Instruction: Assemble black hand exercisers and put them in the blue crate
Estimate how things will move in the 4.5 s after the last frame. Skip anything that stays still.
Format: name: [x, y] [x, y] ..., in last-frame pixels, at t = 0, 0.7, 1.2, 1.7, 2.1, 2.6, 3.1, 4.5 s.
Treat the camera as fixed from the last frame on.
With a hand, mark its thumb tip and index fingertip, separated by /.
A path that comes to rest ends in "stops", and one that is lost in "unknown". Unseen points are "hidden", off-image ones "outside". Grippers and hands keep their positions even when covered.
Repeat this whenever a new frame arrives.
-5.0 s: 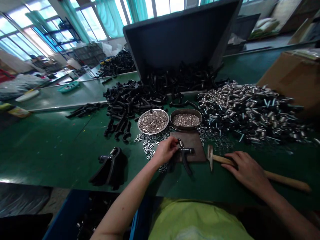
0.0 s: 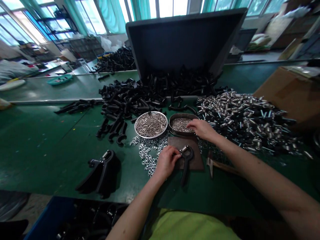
wooden-handled hammer: [238, 172] [238, 172] [238, 172] [238, 172] [238, 172] [238, 172] [238, 172] [235, 163]
right hand: [191, 128]/[187, 130] [190, 128]/[188, 129] [191, 121]/[188, 119] [193, 146]/[192, 149] [200, 137]/[196, 137] [190, 126]/[186, 127] [211, 141]/[205, 140] [212, 150]/[204, 138]

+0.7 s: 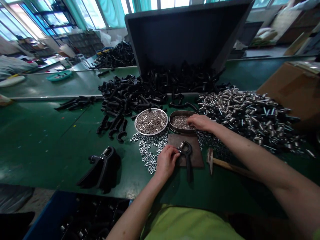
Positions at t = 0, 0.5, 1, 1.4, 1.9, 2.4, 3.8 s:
wooden-handled hammer: [245, 173] [245, 173] [245, 173] [245, 173] [245, 173] [245, 173] [236, 161]
right hand: [191, 125]/[188, 126] [191, 118]/[189, 116] [193, 143]/[192, 147] [200, 134]/[196, 134] [191, 124]/[186, 124] [212, 139]/[205, 137] [212, 148]/[204, 135]

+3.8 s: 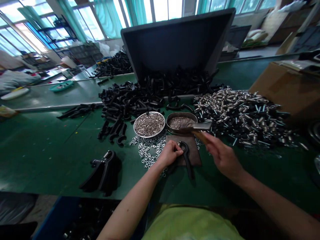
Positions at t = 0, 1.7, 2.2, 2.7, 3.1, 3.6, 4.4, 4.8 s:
wooden-handled hammer: [225, 155] [224, 162] [231, 164] [236, 166] [250, 172] stops
black hand exerciser: [183, 155] [183, 157] [158, 148] [106, 165] [101, 166] stops
black plastic handle: [186, 107] [186, 107] [186, 107] [186, 107] [188, 106] [175, 129] [144, 153] [150, 149]
metal spring with bolt: hidden hidden hidden hidden hidden hidden [226, 115] [213, 123]
left hand: [181, 152]/[180, 152] [176, 161]/[174, 159] [149, 153]/[147, 152] [95, 162]/[93, 160] [166, 151]/[168, 148] [179, 137]/[176, 130] [142, 155]/[146, 152] [147, 151]/[149, 148]
right hand: [206, 145]/[198, 134] [207, 155]/[196, 144] unknown

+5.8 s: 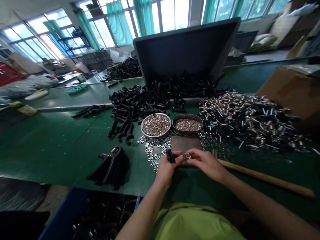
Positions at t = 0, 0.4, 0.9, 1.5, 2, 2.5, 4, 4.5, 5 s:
black plastic handle: [170, 157] [172, 159] [175, 161] [182, 169] [184, 170] [184, 167] [177, 165] [173, 163] [173, 161]
metal spring with bolt: [186, 157] [188, 155] [189, 149] [188, 153] [189, 157] [187, 151] [180, 154] stops
left hand: [184, 157]/[181, 153] [186, 159]/[184, 156] [184, 158]/[183, 160] [193, 163]/[188, 162] [194, 164]/[190, 165] [182, 150]/[190, 162] [173, 149]/[176, 154] [172, 149]/[173, 152] [171, 148]/[172, 151]
right hand: [187, 161]/[184, 157] [185, 153]/[186, 153] [185, 149]/[188, 147] [184, 155]/[186, 153] [207, 146]/[207, 147] [189, 153]/[189, 156] [187, 154]/[182, 153] [182, 153]/[178, 150] [180, 155]/[177, 150]

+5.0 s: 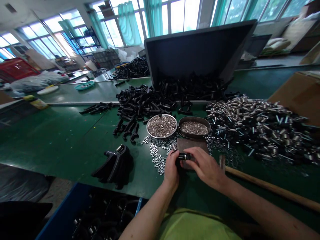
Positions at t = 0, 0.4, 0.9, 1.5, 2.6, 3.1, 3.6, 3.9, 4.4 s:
black plastic handle: [181, 165] [180, 157] [187, 161] [187, 160] [188, 162] [189, 162] [167, 147] [179, 159] [184, 162]
metal spring with bolt: [186, 156] [180, 146] [191, 154] [190, 152] hidden [193, 152] [169, 131] [179, 141] [189, 145]
left hand: [179, 151]/[179, 154] [190, 158]/[175, 151] [194, 169]/[186, 155] [193, 169]/[186, 156] [193, 169]/[188, 152] [193, 170]/[189, 151] [165, 134]/[169, 138] [171, 142]/[180, 147] [181, 147]/[187, 151]
right hand: [187, 159]/[184, 153] [186, 151]/[186, 155] [165, 131]/[164, 134] [179, 135]/[178, 137] [188, 151]/[189, 153] [188, 127]/[190, 125] [186, 128]/[187, 127] [185, 146]/[186, 146] [191, 151]/[190, 148]

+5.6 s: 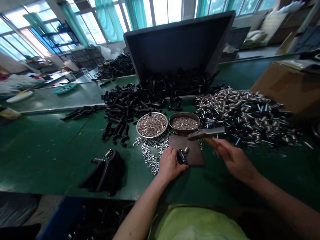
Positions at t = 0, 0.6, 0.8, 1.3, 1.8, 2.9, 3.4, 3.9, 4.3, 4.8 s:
wooden-handled hammer: [235, 160] [229, 163] [251, 165] [261, 171] stops
black plastic handle: [182, 159] [182, 158] [178, 155] [192, 161] [197, 166] [192, 177] [189, 172] [190, 179] [186, 168] [186, 168]
metal spring with bolt: [186, 151] [186, 150] [182, 148] [189, 144] [193, 148] [185, 149] [182, 153] [184, 159] [182, 149] [182, 148]
black hooked plastic handle: hidden hidden hidden [121, 135] [123, 130] [174, 156] [173, 158] [176, 164] [172, 163] [173, 161]
left hand: [186, 167]/[180, 153] [187, 167]/[180, 153] [187, 161]/[176, 151] [166, 149]/[168, 143] [128, 133]/[129, 131] [192, 164]/[183, 155] [188, 170]/[175, 142] [191, 176]/[179, 150] [168, 141]/[167, 136] [155, 130]/[154, 131]
right hand: [215, 148]/[207, 144] [208, 154]/[204, 150] [221, 155]/[220, 148] [192, 152]/[187, 151] [194, 153]/[192, 153] [189, 155]/[185, 157] [183, 154]/[181, 162] [181, 160]/[180, 163] [176, 139]/[178, 141] [158, 125]/[159, 125]

